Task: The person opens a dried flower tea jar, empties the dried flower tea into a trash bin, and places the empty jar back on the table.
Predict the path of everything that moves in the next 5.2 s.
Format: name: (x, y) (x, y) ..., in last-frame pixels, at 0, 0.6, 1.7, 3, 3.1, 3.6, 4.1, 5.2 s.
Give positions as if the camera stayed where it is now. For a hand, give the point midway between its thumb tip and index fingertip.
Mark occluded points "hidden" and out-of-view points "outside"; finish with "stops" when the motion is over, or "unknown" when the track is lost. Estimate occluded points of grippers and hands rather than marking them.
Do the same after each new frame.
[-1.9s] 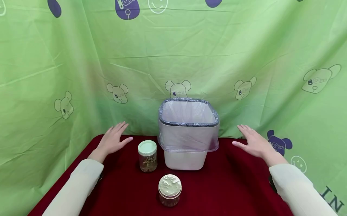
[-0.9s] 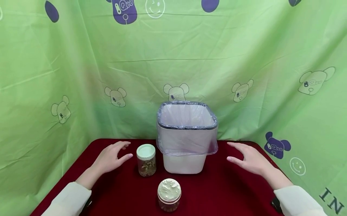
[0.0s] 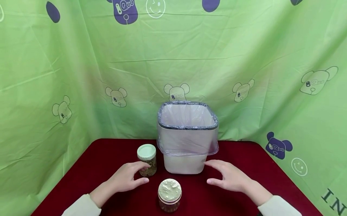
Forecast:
clear jar of dried rosebud tea: (170, 199) (170, 199) (170, 199) (174, 191) (175, 189) (179, 185) (182, 182) (182, 183)
gold screw lid: (170, 190) (170, 190) (170, 190) (174, 181) (175, 180) (179, 175) (182, 172) (183, 173)
left hand: (151, 175) (159, 184) (167, 197) (176, 189) (176, 188) (181, 182) (184, 179) (187, 182)
right hand: (210, 173) (197, 187) (182, 195) (181, 185) (182, 183) (184, 177) stops

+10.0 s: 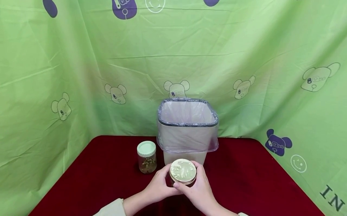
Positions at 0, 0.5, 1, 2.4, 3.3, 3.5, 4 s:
left hand: (186, 178) (186, 180) (187, 184) (187, 180) (189, 185) (188, 184) (187, 179)

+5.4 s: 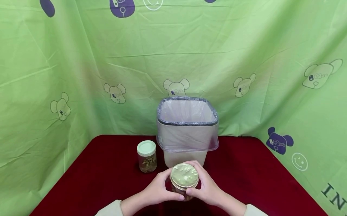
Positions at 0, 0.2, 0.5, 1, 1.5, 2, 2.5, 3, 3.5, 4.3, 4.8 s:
clear jar of dried rosebud tea: (183, 186) (183, 185) (183, 185) (184, 186) (185, 183) (184, 181) (183, 179) stops
gold screw lid: (184, 175) (184, 174) (184, 174) (185, 175) (186, 172) (184, 170) (183, 168) stops
left hand: (188, 184) (187, 184) (187, 183) (188, 184) (189, 181) (188, 179) (187, 177) stops
right hand: (187, 178) (188, 177) (187, 177) (187, 178) (189, 175) (192, 171) (191, 175) (187, 173) (187, 170) (192, 170) (192, 173)

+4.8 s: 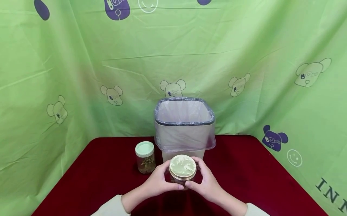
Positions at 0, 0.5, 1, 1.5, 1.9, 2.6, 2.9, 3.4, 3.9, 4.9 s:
clear jar of dried rosebud tea: (182, 177) (183, 180) (183, 180) (181, 179) (180, 176) (181, 179) (181, 179) (181, 179) (176, 175) (174, 173)
gold screw lid: (183, 166) (184, 169) (183, 170) (181, 168) (181, 166) (182, 168) (182, 167) (183, 167) (193, 159) (198, 176)
left hand: (186, 175) (188, 178) (187, 179) (185, 177) (185, 174) (186, 176) (186, 177) (185, 178) (180, 176) (177, 174)
right hand: (190, 172) (187, 173) (186, 173) (190, 169) (187, 171) (184, 171) (184, 170) (186, 169) (196, 161) (201, 178)

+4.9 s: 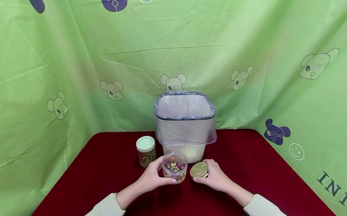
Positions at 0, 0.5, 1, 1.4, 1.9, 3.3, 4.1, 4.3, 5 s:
clear jar of dried rosebud tea: (175, 168) (175, 169) (174, 168) (172, 168) (172, 168) (171, 165) (166, 159) (162, 155) (147, 133)
gold screw lid: (199, 170) (198, 174) (198, 178) stops
left hand: (178, 169) (178, 169) (177, 169) (176, 169) (175, 169) (175, 166) (169, 161) (165, 156) (150, 133)
right hand: (202, 172) (202, 177) (203, 184) (205, 186) (208, 173) (225, 105) (214, 104) stops

